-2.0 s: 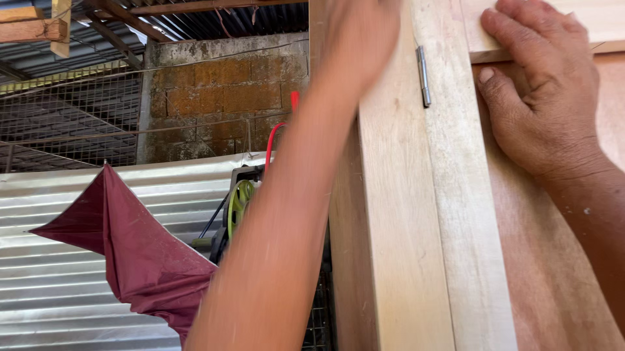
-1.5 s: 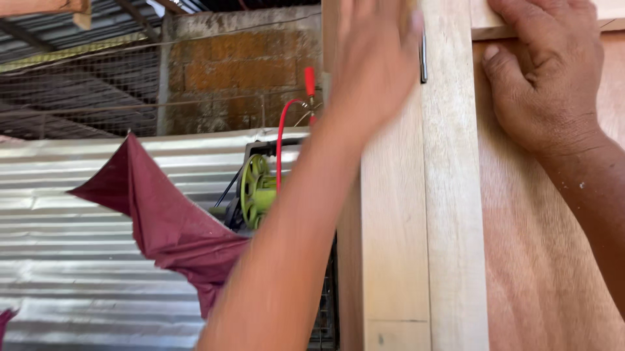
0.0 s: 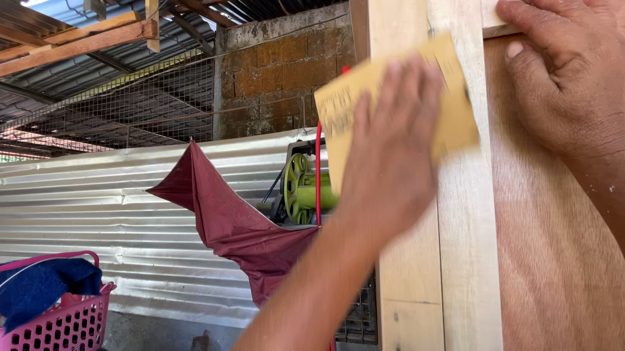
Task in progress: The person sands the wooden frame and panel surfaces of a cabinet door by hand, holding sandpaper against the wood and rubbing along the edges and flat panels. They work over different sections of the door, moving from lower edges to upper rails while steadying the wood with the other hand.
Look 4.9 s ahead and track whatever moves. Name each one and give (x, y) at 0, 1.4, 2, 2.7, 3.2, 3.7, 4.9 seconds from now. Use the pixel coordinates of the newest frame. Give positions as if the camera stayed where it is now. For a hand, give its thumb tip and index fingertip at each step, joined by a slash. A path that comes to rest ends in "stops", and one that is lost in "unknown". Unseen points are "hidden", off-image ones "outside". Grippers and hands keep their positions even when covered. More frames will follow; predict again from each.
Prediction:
yellow sandpaper sheet: (395, 112) (415, 161) (409, 154) (423, 335) outside outside (339, 254)
left hand: (424, 139)/(436, 54) (457, 174)/(439, 128) (441, 171)/(436, 113) outside/(462, 265) outside/(467, 304) outside/(469, 315) (388, 300)/(367, 221)
right hand: (529, 52)/(510, 19) (543, 85)/(521, 84) (536, 113)/(510, 116) (516, 138)/(495, 136) (512, 140)/(491, 136) (511, 143)/(493, 138) (423, 181)/(432, 139)

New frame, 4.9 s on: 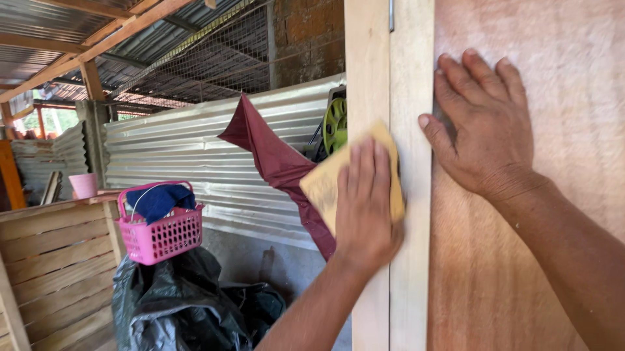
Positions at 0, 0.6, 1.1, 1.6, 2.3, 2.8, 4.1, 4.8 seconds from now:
yellow sandpaper sheet: (353, 181) (352, 162) (351, 142) (355, 167) (368, 273) (363, 255) (347, 253) (358, 272)
left hand: (396, 219)/(375, 154) (396, 194)/(361, 132) (373, 167)/(342, 136) (376, 189)/(342, 153) (411, 309)/(401, 233) (404, 285)/(391, 217) (383, 292)/(369, 247) (388, 330)/(378, 262)
right hand: (423, 116)/(439, 75) (422, 113)/(438, 74) (420, 114)/(434, 74) (421, 114)/(441, 75) (420, 125)/(441, 79) (417, 129)/(441, 79) (410, 167)/(440, 111) (417, 164)/(449, 115)

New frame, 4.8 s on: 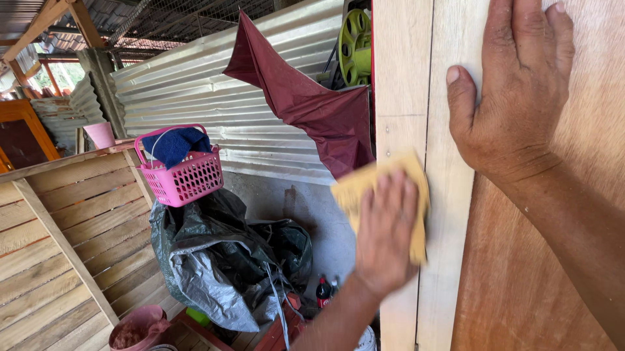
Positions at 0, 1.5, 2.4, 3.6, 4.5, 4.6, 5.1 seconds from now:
yellow sandpaper sheet: (383, 205) (405, 244) (402, 232) (383, 135) (384, 235) (383, 203) (386, 214)
left hand: (413, 257)/(405, 193) (412, 276)/(445, 245) (426, 272)/(441, 216) (411, 176)/(377, 134) (395, 244)/(370, 210) (398, 219)/(372, 187) (403, 230)/(373, 194)
right hand: (456, 75)/outside (482, 63)/(488, 74) (512, 50)/(500, 84) (481, 65)/(471, 28) (438, 93)/(424, 67) (442, 93)/(431, 63) (457, 97)/(442, 86)

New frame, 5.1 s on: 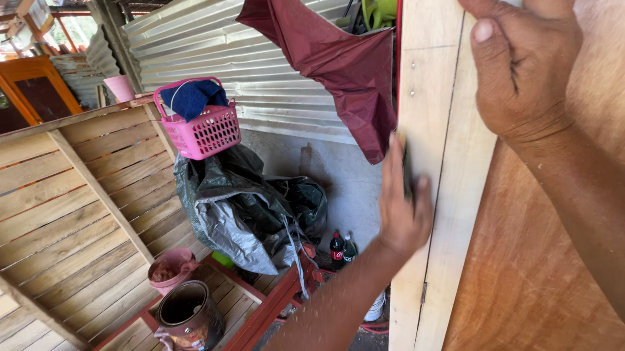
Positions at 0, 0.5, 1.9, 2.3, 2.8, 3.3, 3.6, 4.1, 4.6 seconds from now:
yellow sandpaper sheet: (403, 166) (403, 164) (511, 80) (561, 29) (533, 102) (482, 201) (461, 274) (437, 307) (434, 295)
left hand: (420, 182)/(392, 146) (421, 179)/(402, 138) (540, 108)/outside (571, 75)/outside (538, 153)/(588, 99) (481, 241)/(535, 213) (454, 298)/(512, 289) (432, 331)/(480, 320) (417, 314)/(477, 316)
right hand: (492, 33)/(475, 21) (485, 19)/(475, 27) outside outside (578, 13)/(581, 26) (462, 99)/(466, 53) (450, 155)/(443, 122) (437, 195)/(434, 166) (441, 205)/(439, 177)

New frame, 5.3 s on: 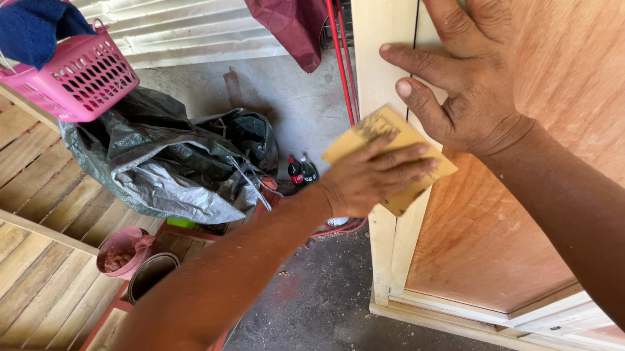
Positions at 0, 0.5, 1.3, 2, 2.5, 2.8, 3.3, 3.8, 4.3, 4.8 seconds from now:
yellow sandpaper sheet: (390, 159) (393, 173) (407, 149) (408, 182) (403, 188) (399, 192) (400, 192) (406, 143) (371, 84) (361, 73)
left hand: (379, 189)/(427, 178) (386, 203)/(428, 185) (416, 184)/(446, 155) (404, 211)/(435, 186) (403, 216)/(426, 194) (403, 226)/(416, 204) (401, 218)/(419, 201) (400, 172)/(445, 155) (390, 130)/(410, 83) (391, 123)/(385, 67)
right hand: (397, 83)/(388, 57) (398, 83)/(386, 54) (395, 77)/(386, 54) (395, 79)/(387, 55) (392, 79)/(385, 52) (399, 85)/(391, 60) (412, 59)/(396, 26) (463, 11)/outside outside (415, 1)/outside

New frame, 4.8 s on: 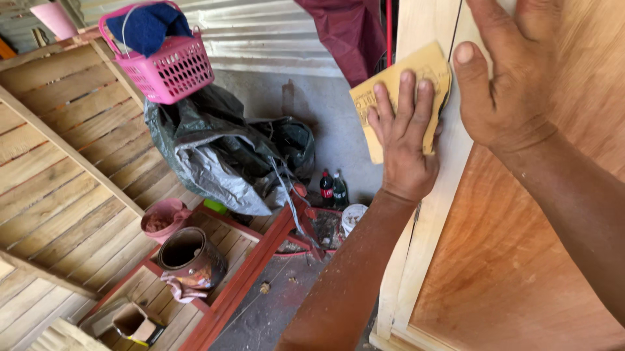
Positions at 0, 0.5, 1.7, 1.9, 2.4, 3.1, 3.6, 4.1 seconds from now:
yellow sandpaper sheet: (403, 102) (394, 157) (397, 224) (397, 226) (406, 152) (390, 216) (386, 220) (385, 226)
left hand: (423, 153)/(425, 101) (421, 184)/(412, 153) (413, 243)/(409, 217) (412, 241)/(411, 216) (423, 190)/(415, 164) (394, 213)/(380, 192) (392, 213)/(387, 196) (390, 225)/(382, 210)
right hand: (455, 49)/outside (444, 73)/(437, 31) (442, 102)/(432, 72) (444, 104)/(434, 73) (442, 108)/(428, 82) (438, 106)/(426, 82) (448, 106)/(434, 76) (449, 100)/(439, 70)

